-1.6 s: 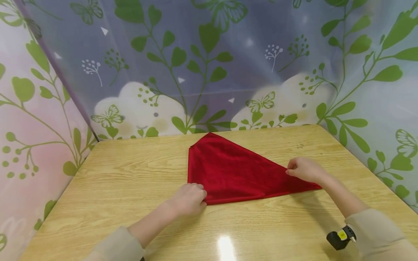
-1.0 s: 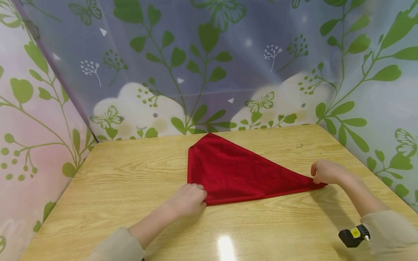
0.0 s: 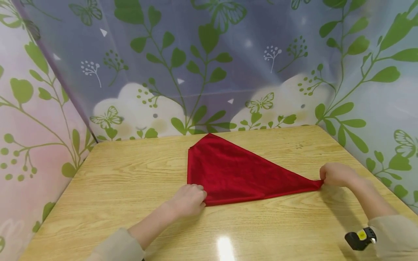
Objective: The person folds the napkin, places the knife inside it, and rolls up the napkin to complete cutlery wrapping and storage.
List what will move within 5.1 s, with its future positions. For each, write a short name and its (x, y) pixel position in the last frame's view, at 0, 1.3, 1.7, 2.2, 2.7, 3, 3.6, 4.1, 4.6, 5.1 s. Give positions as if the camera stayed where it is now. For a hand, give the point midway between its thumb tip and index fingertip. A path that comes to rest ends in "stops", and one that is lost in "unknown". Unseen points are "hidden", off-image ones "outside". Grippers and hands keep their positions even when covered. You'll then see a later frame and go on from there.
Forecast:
red cloth napkin: (234, 174) (231, 174) (228, 173) (225, 174) (223, 174) (222, 174) (219, 173) stops
left hand: (202, 200) (207, 194) (219, 179) (229, 166) (218, 166) (209, 169) (192, 192) (193, 197) (195, 197) (207, 199)
right hand: (318, 179) (270, 157) (249, 161) (232, 165) (232, 164) (240, 177) (243, 192) (243, 194) (241, 196) (240, 197)

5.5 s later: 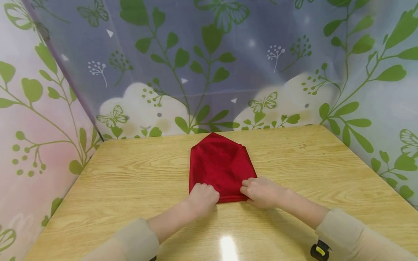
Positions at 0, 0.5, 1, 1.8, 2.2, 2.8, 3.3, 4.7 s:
left hand: (208, 197) (209, 197) (208, 200) (207, 198) (205, 195) (202, 191) (202, 193) (203, 195)
right hand: (246, 194) (247, 193) (245, 195) (248, 190) stops

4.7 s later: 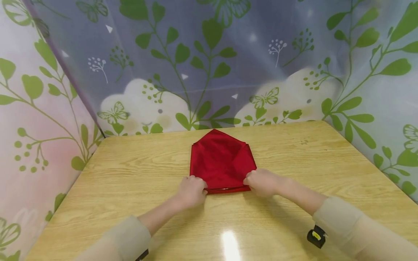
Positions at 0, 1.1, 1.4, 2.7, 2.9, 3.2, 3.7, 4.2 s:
left hand: (204, 191) (201, 186) (201, 186) (205, 187) (205, 186) (207, 184) (205, 181) (211, 185)
right hand: (248, 184) (246, 181) (246, 180) (245, 180) (245, 180) (241, 182) stops

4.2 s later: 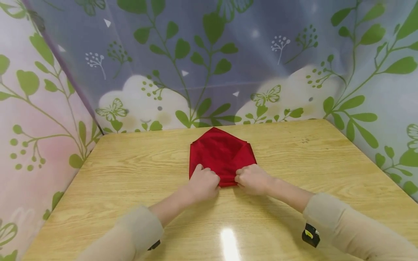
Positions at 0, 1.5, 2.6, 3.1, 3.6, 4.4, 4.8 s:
left hand: (212, 184) (214, 177) (205, 179) (204, 176) (207, 175) (207, 170) (206, 171)
right hand: (239, 180) (238, 177) (238, 176) (237, 174) (238, 172) (237, 170) (237, 169)

